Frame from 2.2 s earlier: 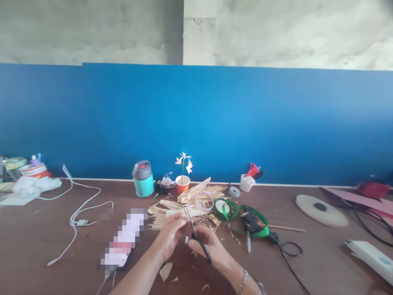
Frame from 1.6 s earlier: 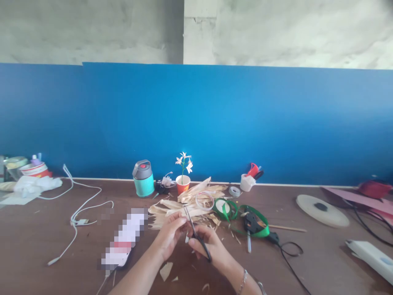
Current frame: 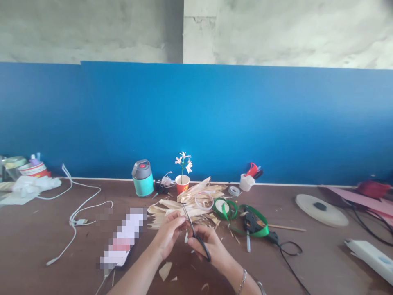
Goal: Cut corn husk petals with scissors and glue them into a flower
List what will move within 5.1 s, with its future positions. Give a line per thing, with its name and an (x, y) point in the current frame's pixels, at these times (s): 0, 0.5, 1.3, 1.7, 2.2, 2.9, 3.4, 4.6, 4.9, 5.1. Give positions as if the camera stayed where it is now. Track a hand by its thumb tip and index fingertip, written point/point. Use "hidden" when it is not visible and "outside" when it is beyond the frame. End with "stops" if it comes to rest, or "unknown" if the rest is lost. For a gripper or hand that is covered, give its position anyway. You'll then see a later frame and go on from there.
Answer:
black-handled scissors: (194, 233) (194, 233) (194, 233) (193, 233) (194, 234) (194, 233) (193, 233) (216, 218) stops
small corn husk petal: (185, 216) (184, 216) (183, 215) (183, 216) (183, 216) (183, 216) (183, 217) (185, 223) (186, 228) (185, 230)
left hand: (187, 218)/(183, 225) (187, 218)/(182, 224) (186, 218)/(182, 224) (186, 219)/(182, 224) (186, 219)/(182, 224) (186, 220)/(182, 225) (186, 220)/(182, 225) (186, 224)/(185, 230) (186, 230)/(185, 234) (183, 233)/(185, 235)
right hand: (189, 241)/(190, 240) (190, 241)/(191, 242) (187, 241)/(191, 242) (186, 242)/(192, 243) (186, 243)/(192, 243) (185, 242)/(191, 243) (185, 243)/(192, 243) (220, 224)/(220, 218) (217, 225)/(219, 210) (222, 225)/(220, 209)

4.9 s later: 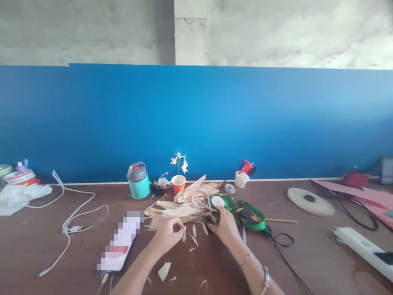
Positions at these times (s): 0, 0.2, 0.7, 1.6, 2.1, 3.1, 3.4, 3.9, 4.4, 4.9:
black-handled scissors: (212, 214) (213, 213) (194, 224) (200, 224) (193, 227) (192, 229) stops
small corn husk petal: (184, 228) (183, 230) (186, 228) (191, 223) (185, 215) (183, 216) stops
left hand: (184, 230)/(184, 233) (181, 233)/(183, 235) (178, 231)/(183, 227) (192, 224)/(189, 229) (185, 216)/(183, 223) (187, 220)/(184, 222) (187, 220)/(183, 221) stops
right hand: (215, 222)/(216, 208) (219, 222)/(217, 207) (201, 236)/(193, 225) (189, 229)/(196, 221) (188, 233)/(190, 228) (187, 236)/(190, 234) (187, 236)/(190, 235) (187, 237)/(189, 235) stops

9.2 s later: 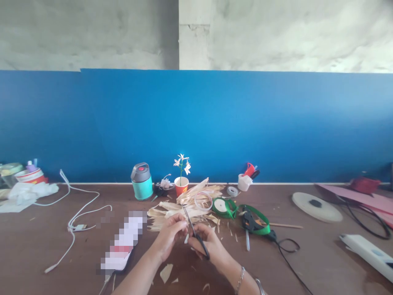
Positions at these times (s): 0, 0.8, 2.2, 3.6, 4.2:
black-handled scissors: (194, 233) (194, 233) (194, 235) (195, 238) (212, 216)
right hand: (185, 240)/(191, 237) (186, 239)/(192, 237) (186, 242)/(192, 240) (190, 250)/(194, 246) (214, 225)/(209, 216)

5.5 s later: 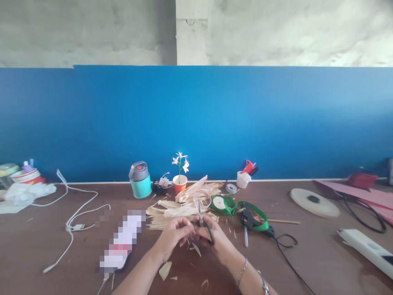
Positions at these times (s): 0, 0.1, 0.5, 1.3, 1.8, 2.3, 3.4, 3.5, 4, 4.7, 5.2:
black-handled scissors: (202, 222) (202, 222) (204, 221) (205, 221) (195, 229) (194, 232) stops
small corn husk petal: (192, 225) (193, 223) (192, 220) (194, 224) (186, 216) (184, 216) (182, 217) stops
left hand: (194, 226)/(189, 231) (192, 223)/(187, 230) (194, 225)/(191, 230) (194, 226)/(188, 228) (186, 217)/(184, 222) (184, 215)/(181, 221) (183, 217)/(179, 222) (183, 217)/(179, 222) (182, 217)/(181, 221) (182, 218)/(179, 221) (182, 219)/(179, 223)
right hand: (195, 231)/(196, 224) (194, 229)/(196, 221) (195, 226)/(199, 218) (196, 227)/(201, 217) (188, 235)/(190, 233) (189, 239)/(189, 237) (190, 240)/(189, 241) (190, 241)/(190, 242) (188, 239)/(189, 243) (187, 240)/(190, 243) (187, 243)/(190, 246)

